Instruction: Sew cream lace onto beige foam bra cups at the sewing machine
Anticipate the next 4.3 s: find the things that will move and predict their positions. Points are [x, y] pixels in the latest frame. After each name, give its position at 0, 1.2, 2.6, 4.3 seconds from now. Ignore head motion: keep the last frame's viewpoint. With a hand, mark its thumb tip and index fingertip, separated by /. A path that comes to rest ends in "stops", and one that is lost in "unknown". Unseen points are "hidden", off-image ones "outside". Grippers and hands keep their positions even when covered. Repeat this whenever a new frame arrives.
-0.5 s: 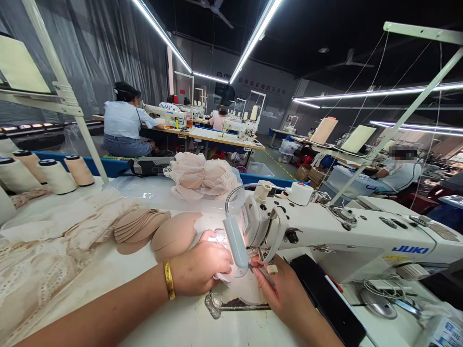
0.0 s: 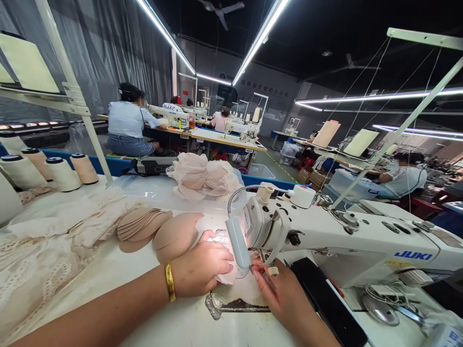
foam bra cup with cream lace attached: [229, 262] hidden [217, 238] [215, 239]
right hand: [260, 272]/[254, 272] [271, 273]/[266, 271] [241, 276]/[240, 273] [262, 274]/[261, 272]

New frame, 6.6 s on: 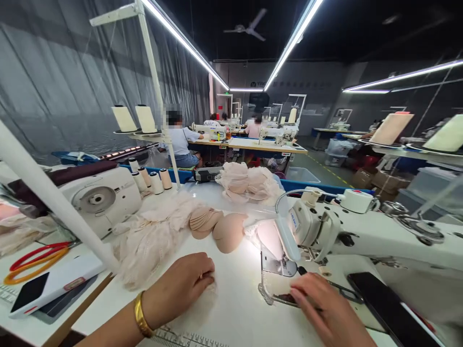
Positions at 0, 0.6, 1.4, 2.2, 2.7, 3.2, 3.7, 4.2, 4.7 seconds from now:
cream lace piece: [197, 310] [244, 307] [254, 321] [254, 313] [254, 318] [258, 330] [255, 336] [266, 285] [269, 283]
beige foam bra cup: hidden hidden hidden hidden [203, 220] [249, 276] [252, 312] [270, 273] [272, 270]
left hand: [210, 277]/[208, 286] [243, 278]/[236, 281] [229, 246]/[237, 235] [209, 210]/[211, 202] [207, 207]/[205, 212] [243, 248]/[237, 257] [259, 302]/[257, 288] [256, 276]/[263, 289] [265, 270]/[267, 283]
right hand: [293, 295]/[287, 295] [257, 304]/[257, 281] [271, 271]/[271, 289] [274, 273]/[269, 281] [272, 272]/[269, 283] [293, 270]/[280, 276] [286, 303]/[278, 289] [283, 276]/[280, 285] [298, 286]/[285, 289]

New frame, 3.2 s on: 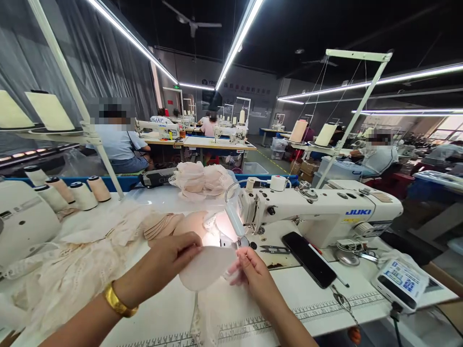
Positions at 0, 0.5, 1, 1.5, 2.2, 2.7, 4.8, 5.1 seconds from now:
cream lace piece: [217, 308] [213, 312] [224, 270] [227, 268] [232, 266] [234, 261] [207, 272] [231, 298]
beige foam bra cup: [206, 267] [209, 295] [227, 259] [229, 256] [231, 253] [231, 253] [224, 283] [239, 279]
left hand: [199, 244]/[195, 255] [216, 285]/[213, 274] [216, 266]/[222, 274] [224, 259]/[225, 269] [231, 256]/[232, 262] [234, 248]/[235, 253] [220, 266]/[231, 278] [226, 302]/[226, 306]
right hand: [241, 248]/[234, 258] [235, 275]/[228, 266] [237, 257]/[236, 266] [249, 261]/[240, 268] [250, 260]/[239, 259] [250, 253]/[239, 249] unknown

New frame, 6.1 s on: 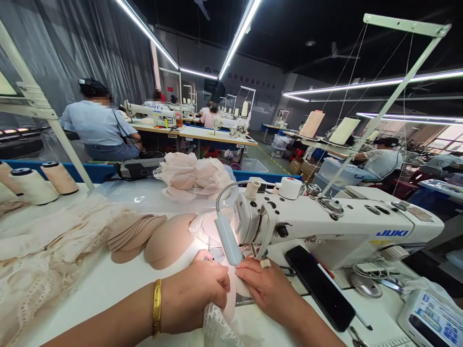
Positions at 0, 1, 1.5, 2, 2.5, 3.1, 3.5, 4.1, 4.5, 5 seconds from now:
cream lace piece: [217, 324] [226, 307] [235, 291] [235, 289] [232, 287] [242, 285] [242, 285] stops
beige foam bra cup: [227, 291] [227, 271] [223, 259] [219, 254] [222, 271] [229, 280] [229, 278] stops
left hand: [212, 313]/[217, 323] [210, 282]/[206, 293] unknown
right hand: [248, 275]/[234, 280] [248, 297]/[237, 312] [255, 273]/[242, 272] [255, 268]/[245, 267] [253, 275]/[236, 274] [253, 277]/[234, 269] [249, 271]/[232, 254] [254, 267]/[240, 257] [256, 261]/[244, 259] [256, 261]/[244, 258]

